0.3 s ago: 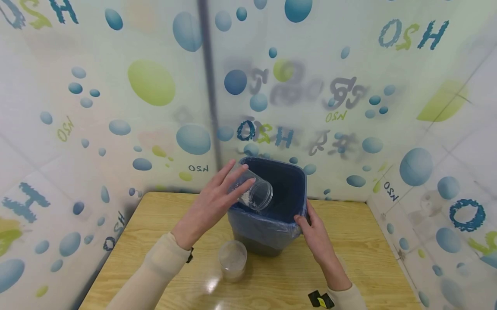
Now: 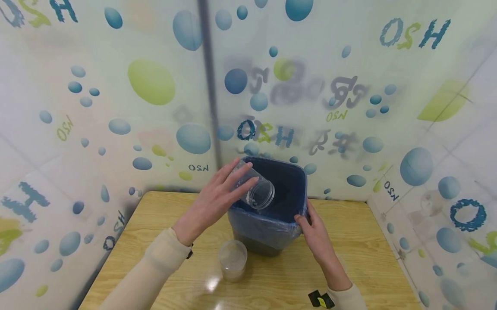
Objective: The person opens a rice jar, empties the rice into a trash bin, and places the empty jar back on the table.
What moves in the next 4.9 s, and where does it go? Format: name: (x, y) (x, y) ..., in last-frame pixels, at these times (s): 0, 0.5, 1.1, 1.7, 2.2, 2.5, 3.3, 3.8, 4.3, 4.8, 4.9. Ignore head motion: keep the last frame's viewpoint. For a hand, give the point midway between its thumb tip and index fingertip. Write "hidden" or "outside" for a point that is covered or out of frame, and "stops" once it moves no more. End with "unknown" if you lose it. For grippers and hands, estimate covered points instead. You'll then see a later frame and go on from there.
clear plastic jar: (255, 187) (257, 194) (251, 186) (249, 187) (248, 188) (245, 187) (227, 186) (209, 193) (195, 198) (187, 209) (187, 212)
left hand: (240, 186) (242, 190) (240, 187) (236, 189) (235, 189) (232, 188) (213, 187) (201, 195) (192, 200) (187, 210) (187, 211)

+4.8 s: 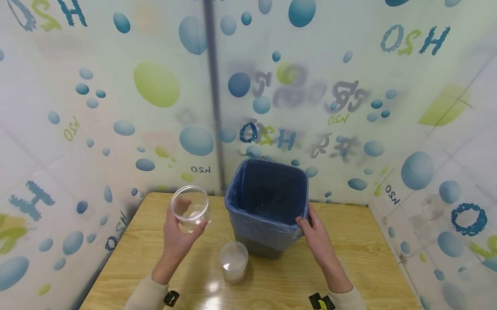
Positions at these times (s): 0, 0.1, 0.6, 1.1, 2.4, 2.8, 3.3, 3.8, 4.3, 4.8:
clear plastic jar: (190, 209) (190, 212) (187, 221) (183, 228) (179, 238) stops
left hand: (190, 210) (189, 212) (187, 223) (183, 229) (173, 242) (167, 237) (183, 233) (206, 239) (224, 254) (229, 263)

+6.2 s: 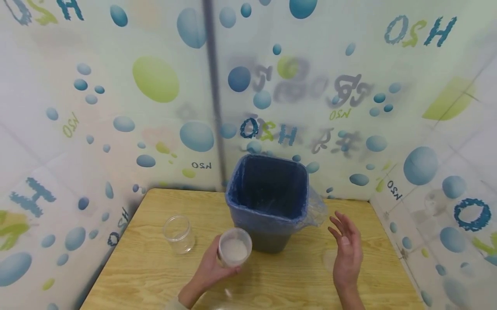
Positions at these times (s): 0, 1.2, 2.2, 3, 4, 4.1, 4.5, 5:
clear plastic jar filled with rice: (234, 251) (253, 232) (255, 233) (258, 231) (259, 238) stops
clear plastic screw lid: (235, 245) (262, 228) (269, 228) (276, 226) stops
left hand: (233, 253) (250, 234) (255, 230) (253, 230) (257, 237) (258, 238) (257, 237) (255, 235)
right hand: (339, 225) (280, 214) (257, 218) (265, 213) (265, 221) (264, 223) (263, 225) (264, 228)

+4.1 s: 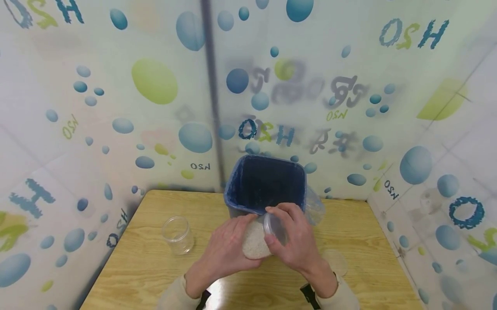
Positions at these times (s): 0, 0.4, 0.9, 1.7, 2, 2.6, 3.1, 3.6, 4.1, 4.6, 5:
clear plastic jar filled with rice: (258, 238) (257, 237) (256, 235) (255, 230) (255, 230) (256, 226) (256, 226) (257, 228) (257, 225) (255, 226) (255, 230)
left hand: (257, 238) (255, 237) (254, 234) (250, 230) (250, 228) (251, 224) (252, 225) (253, 227) (249, 223) (248, 224) (252, 228)
right hand: (262, 222) (261, 224) (263, 227) (267, 213) (260, 214) (263, 214) (264, 218) (267, 224) (266, 214) (263, 214) (263, 219)

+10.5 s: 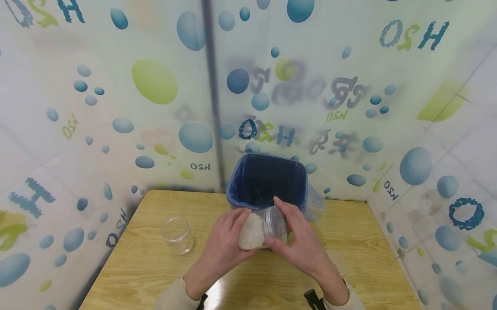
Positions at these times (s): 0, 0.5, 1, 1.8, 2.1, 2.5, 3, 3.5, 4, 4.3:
clear plastic jar filled with rice: (255, 230) (254, 232) (253, 237) (255, 231) (255, 232) (253, 232) (254, 229) (249, 229) (243, 229) (242, 229)
clear plastic screw lid: (275, 226) (273, 228) (273, 231) (275, 227) (275, 228) (273, 226) (298, 221) (328, 221) (338, 224) (330, 230)
left hand: (249, 229) (250, 232) (252, 238) (249, 230) (249, 232) (250, 232) (246, 231) (242, 231) (238, 231) (237, 231)
right hand: (265, 217) (262, 222) (261, 227) (264, 217) (264, 220) (266, 221) (291, 219) (321, 217) (333, 221) (324, 227)

